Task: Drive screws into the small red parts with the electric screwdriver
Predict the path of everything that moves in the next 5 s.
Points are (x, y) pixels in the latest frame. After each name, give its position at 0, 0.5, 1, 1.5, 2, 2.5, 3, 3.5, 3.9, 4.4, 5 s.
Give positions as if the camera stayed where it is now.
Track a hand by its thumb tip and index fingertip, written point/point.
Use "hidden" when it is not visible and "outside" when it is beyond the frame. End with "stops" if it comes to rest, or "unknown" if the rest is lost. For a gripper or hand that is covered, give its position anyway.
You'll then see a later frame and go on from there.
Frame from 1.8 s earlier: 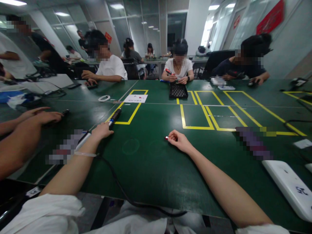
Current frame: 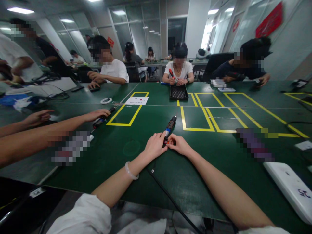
black and blue corded electric screwdriver: (168, 131) (167, 131) (164, 131) (131, 128) (113, 124) stops
left hand: (166, 146)/(167, 133) (169, 146)/(167, 133) (163, 144)/(162, 131) (130, 137)/(128, 128) (113, 132)/(109, 125) (111, 130)/(106, 130) (167, 137)/(170, 136) (168, 142)/(168, 135) (168, 141)/(168, 139) (168, 142)/(169, 139) (165, 139)/(166, 139)

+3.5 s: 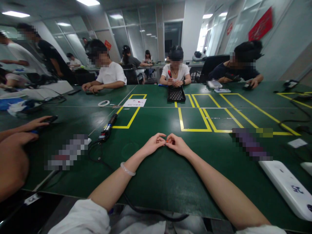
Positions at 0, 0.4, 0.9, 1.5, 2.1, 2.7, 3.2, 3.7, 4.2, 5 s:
black and blue corded electric screwdriver: (109, 127) (109, 127) (109, 127) (109, 127) (109, 127) (110, 128) (138, 128) (164, 130) (169, 131) (165, 131)
left hand: (166, 143)/(166, 137) (166, 143)/(166, 140) (167, 143)/(167, 141) (164, 140)/(164, 141) (125, 128)/(120, 121) (111, 139)/(108, 133) (141, 139)/(137, 131) (163, 144)/(161, 133) (165, 146)/(165, 134) (167, 142)/(164, 131)

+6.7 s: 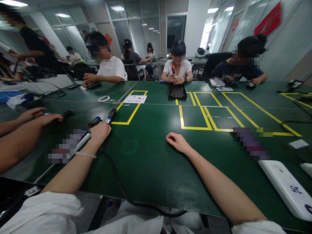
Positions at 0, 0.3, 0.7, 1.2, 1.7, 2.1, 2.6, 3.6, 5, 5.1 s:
black and blue corded electric screwdriver: (109, 120) (110, 120) (110, 120) (110, 120) (110, 120) (110, 120) (110, 120) (112, 121) (167, 128) (167, 128)
left hand: (111, 126)/(106, 126) (137, 125)/(136, 125) (168, 138)/(170, 129) (166, 141)/(167, 137) (166, 139)/(166, 136) (166, 139)/(166, 136) (166, 139)/(166, 137) (116, 130)/(110, 125) (164, 143)/(165, 130) (165, 143)/(165, 130)

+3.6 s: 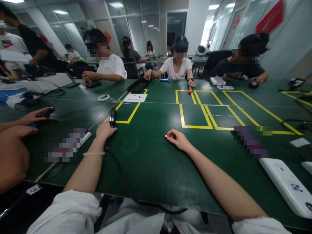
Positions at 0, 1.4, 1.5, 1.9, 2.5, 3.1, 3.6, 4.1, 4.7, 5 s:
black and blue corded electric screwdriver: (112, 120) (168, 127) (168, 127) (168, 127) (168, 127) (145, 125) (115, 121) (111, 120) stops
left hand: (116, 129)/(110, 123) (165, 142)/(166, 129) (165, 142)/(166, 129) (165, 141)/(166, 129) (167, 139)/(166, 129) (144, 136)/(142, 125) (117, 129)/(112, 123) (112, 129)/(106, 124) (105, 126)/(105, 126) (106, 129)/(106, 126)

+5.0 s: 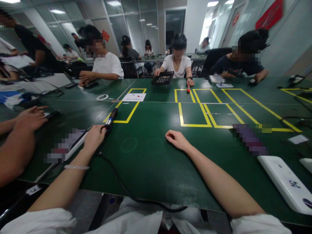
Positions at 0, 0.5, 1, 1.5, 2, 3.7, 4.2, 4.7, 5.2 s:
black and blue corded electric screwdriver: (109, 121) (110, 121) (110, 120) (110, 120) (110, 120) (110, 120) (110, 120) (111, 121) (141, 123)
left hand: (105, 129)/(105, 126) (108, 128)/(108, 125) (137, 124)/(137, 121) (165, 134)/(164, 134) (165, 138)/(164, 135) (164, 135)/(163, 136) (122, 126)/(116, 120) (113, 132)/(110, 126) (144, 135)/(142, 125)

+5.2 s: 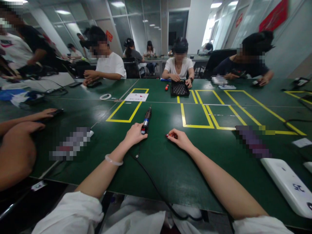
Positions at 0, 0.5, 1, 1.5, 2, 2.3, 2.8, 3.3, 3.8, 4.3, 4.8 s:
black and blue corded electric screwdriver: (146, 122) (169, 127) (168, 127) (169, 127) (166, 126) (149, 125) (121, 122) stops
left hand: (147, 135)/(145, 125) (165, 141)/(167, 129) (165, 142)/(167, 129) (169, 139)/(167, 129) (164, 138)/(162, 127) (148, 134)/(146, 125) (124, 129)/(118, 123) (120, 130)/(115, 124) (120, 125)/(118, 123) (164, 130)/(167, 128) (167, 134)/(169, 129)

